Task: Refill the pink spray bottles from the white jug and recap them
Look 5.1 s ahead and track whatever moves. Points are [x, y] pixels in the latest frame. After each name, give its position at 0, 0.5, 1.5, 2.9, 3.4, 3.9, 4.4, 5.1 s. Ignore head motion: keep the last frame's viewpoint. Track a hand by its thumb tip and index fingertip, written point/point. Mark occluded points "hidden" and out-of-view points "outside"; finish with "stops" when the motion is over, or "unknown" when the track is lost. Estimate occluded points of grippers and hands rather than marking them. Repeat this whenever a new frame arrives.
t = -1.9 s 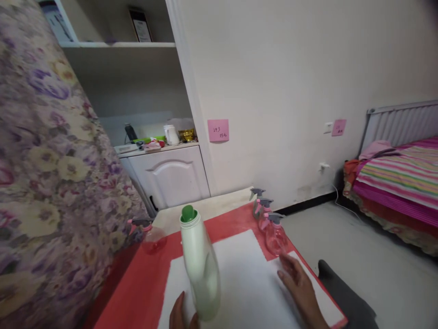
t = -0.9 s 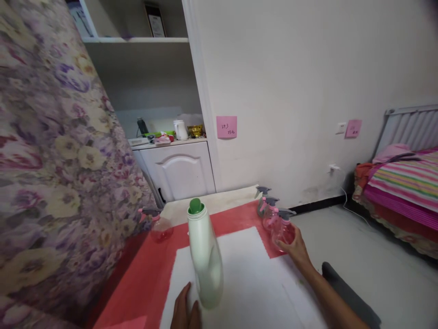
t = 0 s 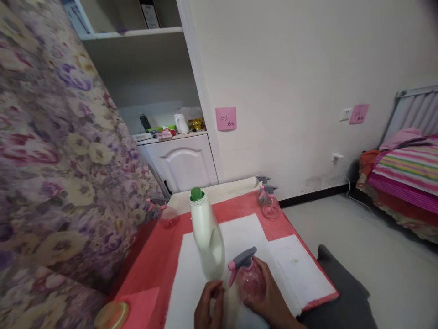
grey and pink trigger spray head: [243, 260] [250, 261] [249, 268] [249, 268] [247, 270] [242, 271] [236, 260] [241, 264]
left hand: [219, 292]/[219, 284] [250, 268]/[255, 253] [256, 275]/[251, 264] [256, 281]/[251, 267] [254, 280]/[251, 268] [251, 277]/[248, 265] [248, 266]/[244, 252] [250, 272]/[244, 253]

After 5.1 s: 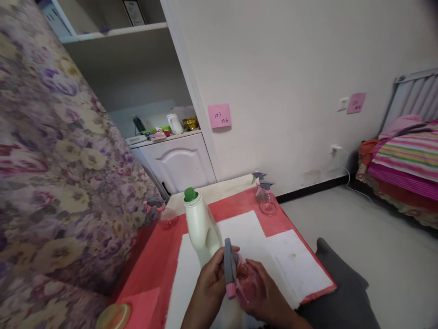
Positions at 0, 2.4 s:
grey and pink trigger spray head: [229, 267] [155, 266]
left hand: [241, 273]/[236, 253] [165, 271]/[161, 284]
right hand: [239, 295]/[246, 264] [255, 297]/[256, 259]

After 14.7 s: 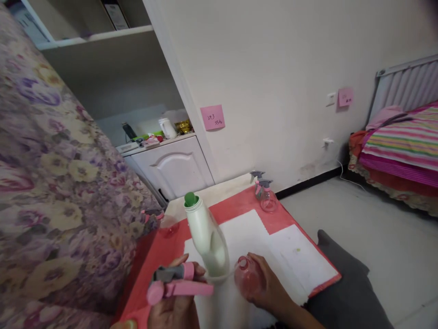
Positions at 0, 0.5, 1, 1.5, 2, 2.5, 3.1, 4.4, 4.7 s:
clear pink spray bottle body: [248, 278] [249, 278] [253, 278] [252, 279] [252, 281] [253, 282] [251, 287] [251, 276] [251, 277]
grey and pink trigger spray head: [172, 279] [215, 254] [241, 252] [239, 251] [238, 257] [240, 257] [235, 255] [235, 258] [234, 260]
left hand: [188, 280]/[180, 270] [226, 254]/[218, 245] [247, 257]/[242, 264] [247, 259]/[242, 266] [246, 264]/[242, 263] [246, 263]/[243, 261] [241, 262]/[241, 253] [239, 265]/[240, 252] [238, 266]/[241, 251]
right hand: [250, 293]/[250, 256] [247, 293]/[250, 255] [248, 296]/[248, 255] [246, 295]/[247, 255] [246, 294]/[248, 256] [248, 296]/[248, 256] [255, 305]/[247, 261] [253, 275]/[251, 256] [253, 276]/[250, 256]

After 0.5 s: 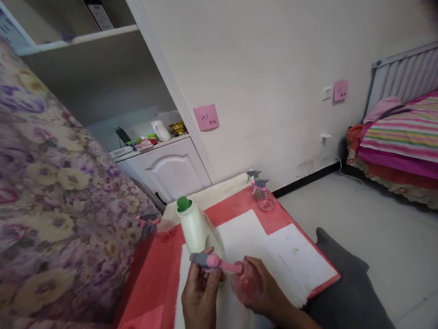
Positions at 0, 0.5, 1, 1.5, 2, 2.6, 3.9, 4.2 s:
clear pink spray bottle body: [246, 282] [249, 283] [248, 284] [249, 286] [250, 288] [248, 293] [247, 282] [247, 282]
grey and pink trigger spray head: [207, 262] [236, 257] [235, 256] [233, 263] [235, 263] [230, 261] [230, 264] [229, 266]
left hand: [217, 263]/[211, 252] [243, 262]/[237, 269] [242, 265]/[237, 272] [241, 269]/[237, 269] [242, 268]/[239, 266] [235, 268]/[236, 258] [234, 272]/[236, 257] [232, 273]/[236, 256]
right hand: [244, 298]/[247, 259] [244, 303]/[244, 259] [243, 302]/[244, 259] [243, 300]/[244, 261] [244, 303]/[244, 260] [252, 312]/[243, 266] [249, 280]/[247, 260] [249, 281]/[247, 260]

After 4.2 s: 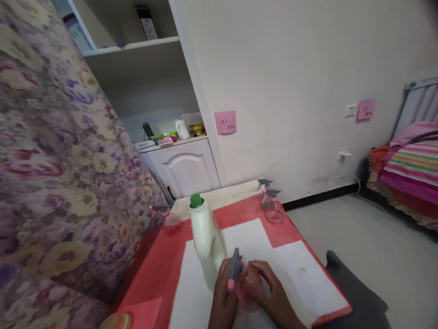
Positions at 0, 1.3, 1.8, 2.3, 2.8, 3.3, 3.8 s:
grey and pink trigger spray head: [234, 269] [240, 265] [237, 267] [235, 266] [240, 262] [236, 260] [236, 256]
left hand: [237, 276]/[241, 260] [240, 270]/[246, 259] [229, 273]/[232, 264] [233, 294]/[235, 283] [241, 278]/[242, 264] [245, 268]/[245, 265] [244, 264]/[244, 266]
right hand: [252, 289]/[251, 267] [249, 273]/[241, 257] [242, 275]/[242, 265] [241, 276]/[239, 265] [243, 272]/[242, 264] stops

